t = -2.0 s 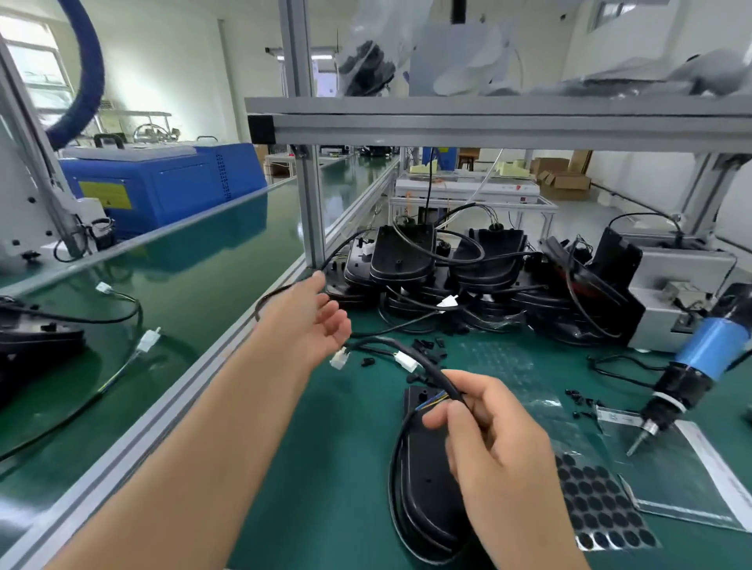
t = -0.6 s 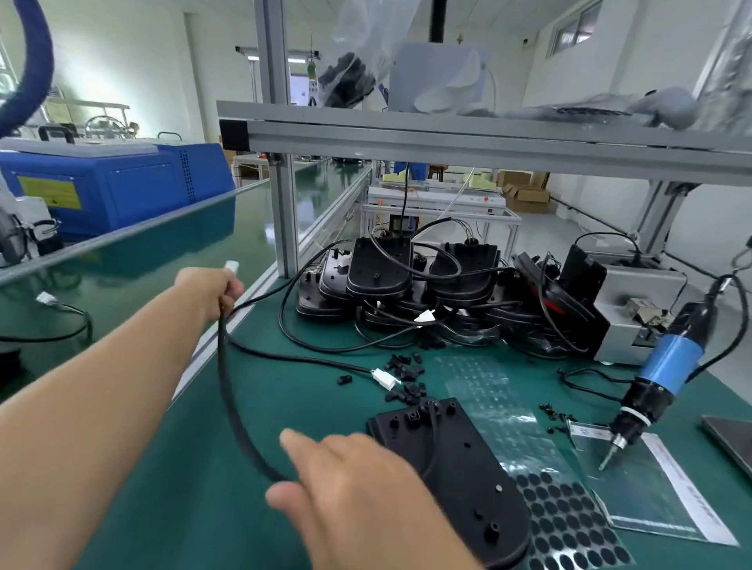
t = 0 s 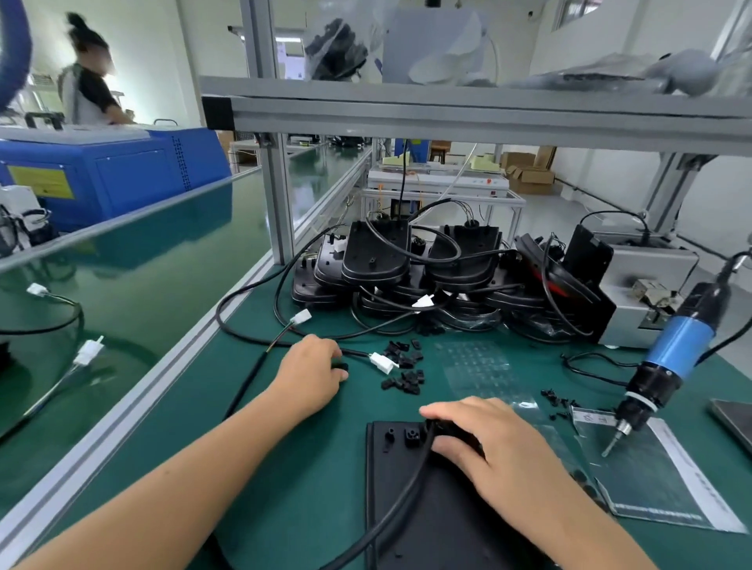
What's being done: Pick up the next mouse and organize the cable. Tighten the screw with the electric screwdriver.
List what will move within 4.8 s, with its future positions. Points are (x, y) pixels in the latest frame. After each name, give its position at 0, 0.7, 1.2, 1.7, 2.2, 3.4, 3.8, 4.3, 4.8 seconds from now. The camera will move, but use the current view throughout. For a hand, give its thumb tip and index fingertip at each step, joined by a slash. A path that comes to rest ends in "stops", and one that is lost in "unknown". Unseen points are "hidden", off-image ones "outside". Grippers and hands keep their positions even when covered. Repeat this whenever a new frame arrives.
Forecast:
black mouse housing with cable: (429, 511) (436, 525) (436, 526) (433, 527) (434, 526) (429, 526) (428, 526) (456, 549) (456, 549)
blue and black electric screwdriver: (678, 347) (678, 347) (678, 347) (678, 347) (678, 347) (678, 347) (678, 347) (678, 347) (709, 343)
small black cable clamp: (340, 367) (407, 422) (412, 424) (420, 418) (419, 432) (415, 424) (416, 432) hidden hidden
left hand: (342, 367)/(338, 354) (410, 409)/(413, 415) (422, 412)/(412, 421) (427, 439)/(425, 411) (430, 417)/(426, 421) (405, 420)/(416, 420) (408, 427)/(415, 418) (564, 400)/(552, 401) (560, 396)/(562, 403)
right hand: (427, 436)/(409, 406) (427, 425)/(425, 427) (424, 425)/(427, 428) (425, 421)/(427, 425) (427, 419)/(428, 428) (421, 415)/(420, 416) (438, 400)/(426, 392) (712, 364)/(706, 367) (682, 328)/(657, 336)

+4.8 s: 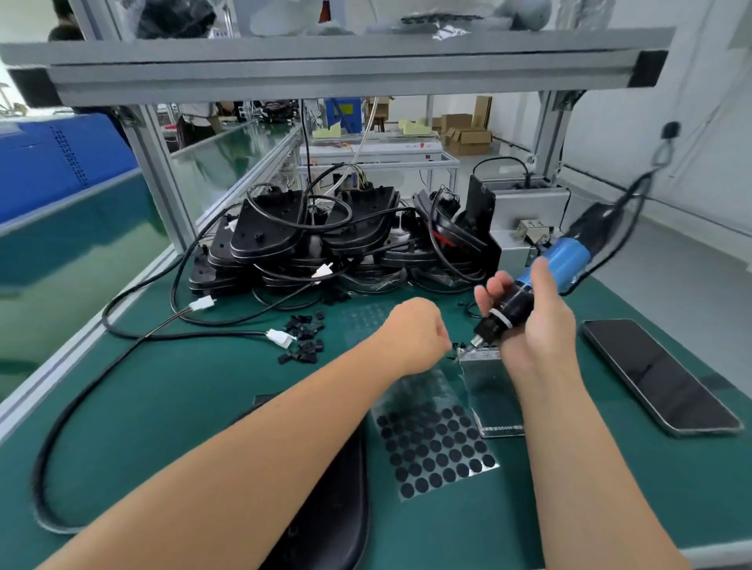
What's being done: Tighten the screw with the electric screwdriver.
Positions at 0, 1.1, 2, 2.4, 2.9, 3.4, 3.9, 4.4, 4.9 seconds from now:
black mouse housing with cable: (335, 499) (335, 499) (308, 483) (319, 475) stops
blue and black electric screwdriver: (555, 268) (508, 228) (413, 216) (341, 243) (299, 246) (309, 239) (315, 238) (275, 250) (274, 262)
small black screw: (454, 347) (337, 318) (305, 374) (271, 387) (250, 387) (265, 388) (262, 403) (230, 394) (228, 394)
left hand: (441, 339)/(443, 345) (335, 317)/(351, 320) (292, 395)/(287, 401) (285, 381)/(282, 390) stops
right hand: (533, 258)/(517, 269) (472, 211)/(460, 219) (461, 210)/(372, 216) (385, 222)/(311, 253) (307, 215)/(293, 243) (339, 202)/(289, 216) (347, 197)/(294, 241) (296, 201)/(285, 199) (300, 214)/(285, 205)

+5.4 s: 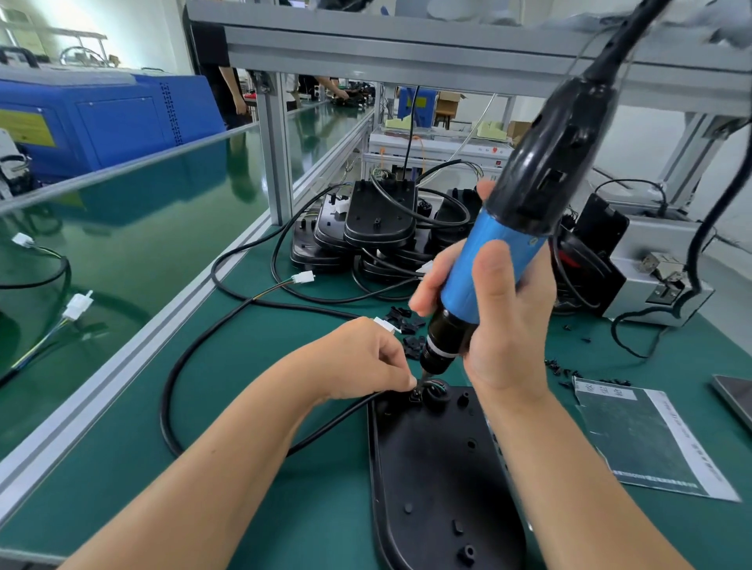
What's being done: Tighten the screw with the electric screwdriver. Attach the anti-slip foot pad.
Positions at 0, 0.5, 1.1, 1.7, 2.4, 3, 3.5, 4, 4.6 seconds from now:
black mouse housing with cable: (443, 478) (441, 479) (437, 480) (432, 482) (417, 486) (449, 513) stops
blue and black electric screwdriver: (493, 264) (489, 259) (472, 248) (460, 245) (642, 259) (694, 314) (701, 322) stops
clear sheet of black foot pads: (512, 451) (512, 451) (512, 451) (512, 451) (512, 451) (564, 442) (558, 446) (550, 442) (550, 441)
left hand: (415, 381)/(405, 385) (417, 381)/(408, 387) (410, 375)/(406, 388) (409, 373)/(406, 390) (407, 404)/(419, 384) (546, 490)/(488, 416) (537, 464)/(490, 413) (546, 438)/(521, 407) (535, 417)/(507, 420)
right hand: (495, 219)/(478, 202) (499, 214)/(441, 208) (432, 223)/(436, 199) (413, 235)/(423, 209) (608, 224)/(611, 247) (680, 309)/(698, 315) (547, 454)/(531, 417) (538, 426)/(548, 419) (539, 418)/(549, 417)

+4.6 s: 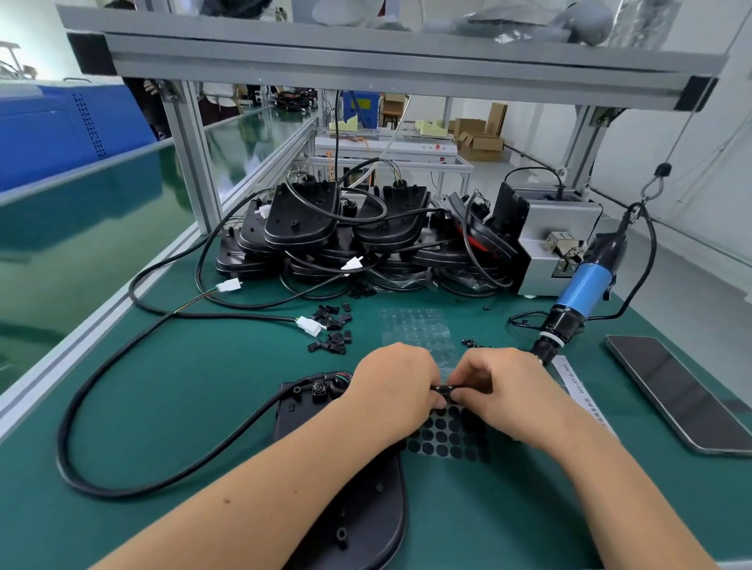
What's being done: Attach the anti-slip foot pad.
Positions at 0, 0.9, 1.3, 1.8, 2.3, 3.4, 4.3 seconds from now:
black mouse housing with cable: (358, 491) (358, 491) (358, 491) (336, 476) (335, 478) (330, 479) (337, 475)
clear sheet of black foot pads: (442, 411) (442, 413) (400, 367) stops
round black foot pad: (445, 389) (445, 389) (456, 368) (368, 426) (366, 425) (366, 426) hidden
left hand: (446, 393)/(418, 399) (447, 391)/(418, 396) (447, 378)/(425, 357) (347, 345)/(355, 339) (347, 343)/(335, 357) (346, 341)/(308, 367) (289, 314)/(295, 331)
right hand: (450, 393)/(452, 391) (454, 385)/(455, 388) (459, 367)/(459, 371) (366, 417)/(364, 427) (367, 418)/(365, 429) (368, 422)/(364, 431) (363, 418)/(377, 400)

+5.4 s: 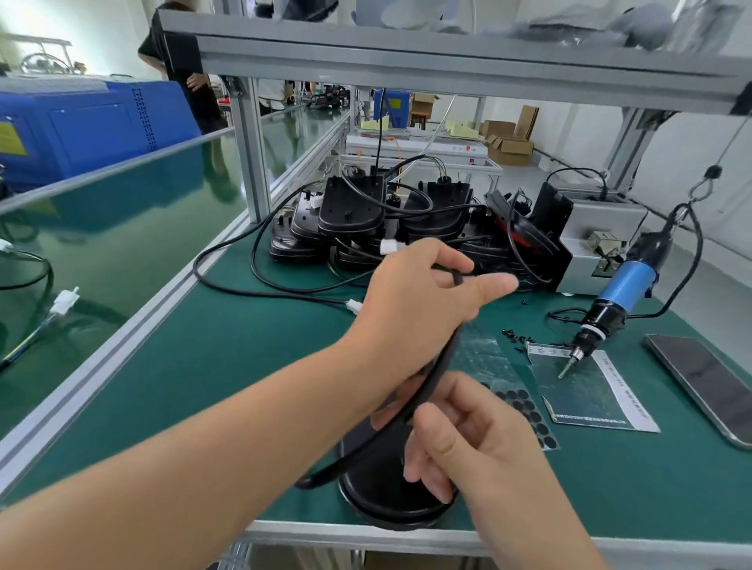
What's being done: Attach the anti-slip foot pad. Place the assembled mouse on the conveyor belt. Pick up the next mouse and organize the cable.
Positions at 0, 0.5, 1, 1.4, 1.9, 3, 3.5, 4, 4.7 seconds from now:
black mouse housing with cable: (394, 464) (389, 437) (355, 386) (242, 334) outside outside stops
black mouse housing with cable: (351, 206) (351, 206) (351, 206) (351, 206) (351, 206) (351, 206) (350, 203) (350, 239) (393, 400)
left hand: (514, 275)/(474, 270) (360, 353)/(357, 348) (337, 364)/(328, 387) (243, 340)/(233, 320) outside (287, 193)/(277, 217) (338, 202)/(331, 219) (339, 254)/(343, 271) (391, 424)/(385, 395)
right hand: (421, 417)/(396, 411) (430, 413)/(439, 414) (403, 377)/(396, 348) (303, 310)/(288, 328) (180, 306)/(161, 313) (329, 287)/(314, 285) (387, 284)/(375, 279) (393, 247)/(384, 258) (514, 226)/(482, 221)

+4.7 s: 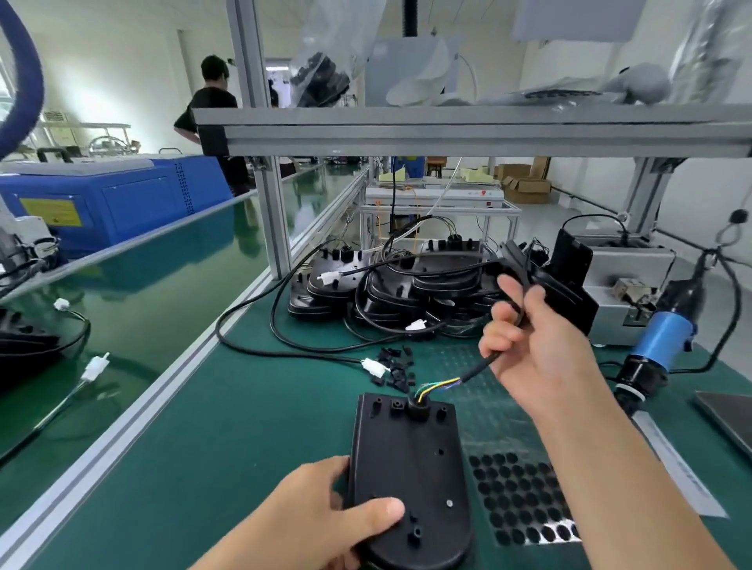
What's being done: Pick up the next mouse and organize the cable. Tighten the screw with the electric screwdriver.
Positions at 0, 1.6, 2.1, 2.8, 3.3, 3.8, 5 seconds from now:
black mouse housing with cable: (408, 479) (419, 479) (415, 481) (407, 483) (405, 487) (405, 488) (432, 513)
small black cable clamp: hidden hidden hidden (388, 376) (392, 366) (401, 386) (393, 410)
left hand: (405, 512)/(400, 472) (232, 298)/(238, 294) (305, 326)/(279, 329) (386, 378)/(388, 365) (394, 358)/(394, 361) (416, 380)/(392, 374) (417, 350)/(417, 364)

